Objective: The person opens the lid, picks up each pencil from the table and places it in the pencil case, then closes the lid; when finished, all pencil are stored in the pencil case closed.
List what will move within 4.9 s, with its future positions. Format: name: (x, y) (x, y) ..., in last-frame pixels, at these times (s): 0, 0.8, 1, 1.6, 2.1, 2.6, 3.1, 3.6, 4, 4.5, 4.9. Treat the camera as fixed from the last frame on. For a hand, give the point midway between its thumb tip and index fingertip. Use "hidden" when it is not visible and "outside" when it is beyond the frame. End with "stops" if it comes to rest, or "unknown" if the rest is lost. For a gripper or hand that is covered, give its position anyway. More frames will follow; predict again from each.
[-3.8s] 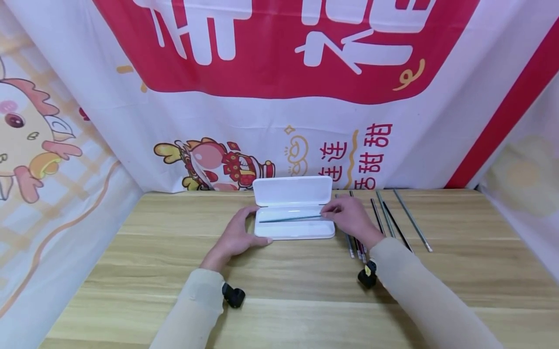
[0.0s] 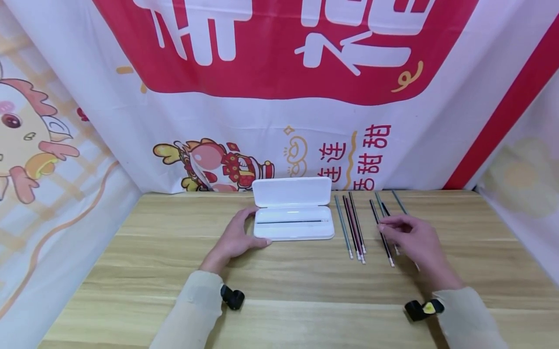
teal striped pencil: (406, 213) (406, 213) (406, 213) (410, 221) (410, 220) (412, 220) (414, 214) (413, 204) (413, 202) (396, 207) (384, 209)
right hand: (375, 222) (420, 236) (421, 240) (419, 244) (420, 245) (422, 243) (424, 239) (422, 231) (420, 230) (413, 232) (404, 232)

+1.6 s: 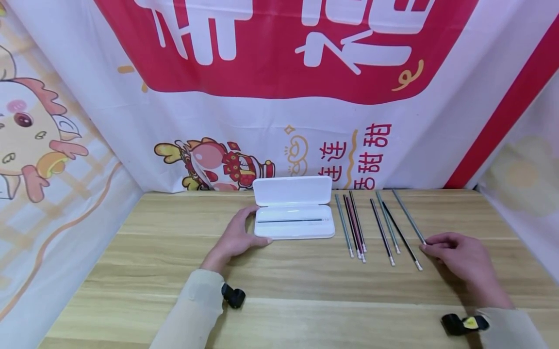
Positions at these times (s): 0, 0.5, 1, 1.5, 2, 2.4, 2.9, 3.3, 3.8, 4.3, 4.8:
teal striped pencil: (411, 220) (410, 219) (412, 219) (414, 213) (413, 203) (413, 201) (396, 206) (384, 207) (352, 210) (320, 214) (307, 218)
right hand: (420, 243) (421, 243) (422, 242) (424, 238) (423, 230) (421, 229) (414, 231) (404, 231) (379, 224) (350, 219) (335, 217)

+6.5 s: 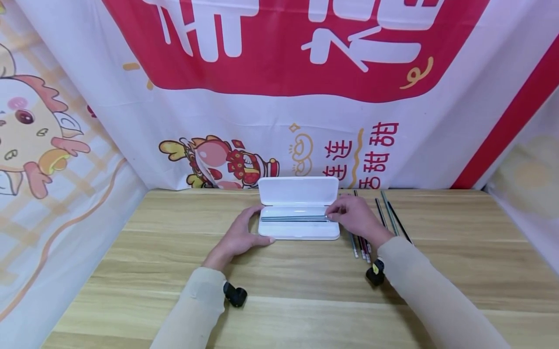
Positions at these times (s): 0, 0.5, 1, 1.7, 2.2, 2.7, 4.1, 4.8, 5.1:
right hand: (323, 214) (323, 216) (322, 216) (322, 215) (329, 214) (347, 217) (397, 246) (412, 254) (412, 255)

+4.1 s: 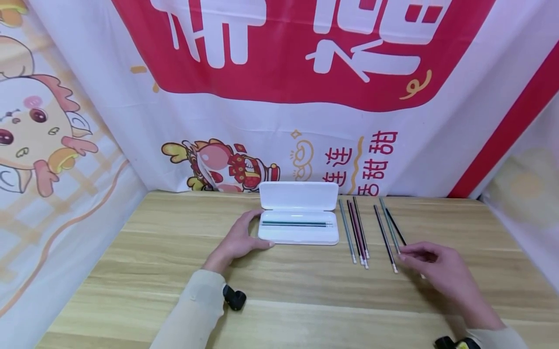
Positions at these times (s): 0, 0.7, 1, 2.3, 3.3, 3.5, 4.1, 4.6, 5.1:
dark green pencil: (401, 236) (401, 236) (401, 236) (412, 246) (413, 248) (415, 248) (416, 240) (422, 231) (402, 226)
right hand: (394, 252) (410, 261) (409, 262) (409, 259) (411, 265) (412, 265) (413, 259) (414, 252) (400, 246)

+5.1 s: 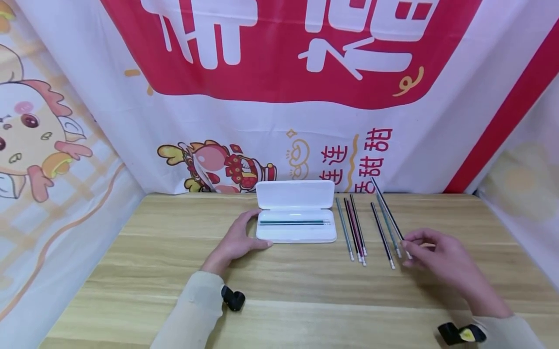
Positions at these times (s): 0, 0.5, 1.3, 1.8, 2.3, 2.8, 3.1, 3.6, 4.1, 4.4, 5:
dark green pencil: (391, 218) (353, 211) (309, 213) (302, 216) (298, 217) stops
right hand: (397, 242) (371, 229) (331, 214) (322, 212) (323, 214) (320, 216) (319, 216) (319, 217) (319, 216) (322, 213) (336, 212)

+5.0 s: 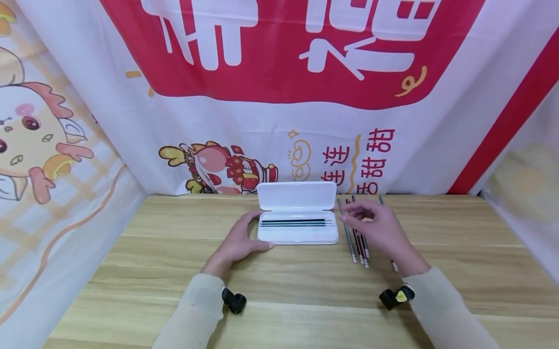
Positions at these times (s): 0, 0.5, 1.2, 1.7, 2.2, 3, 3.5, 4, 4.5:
teal striped pencil: (381, 200) (381, 200) (381, 200) (381, 200) (381, 200) (392, 224) stops
right hand: (338, 213) (352, 220) (378, 238) (395, 243) (397, 246) (398, 251) stops

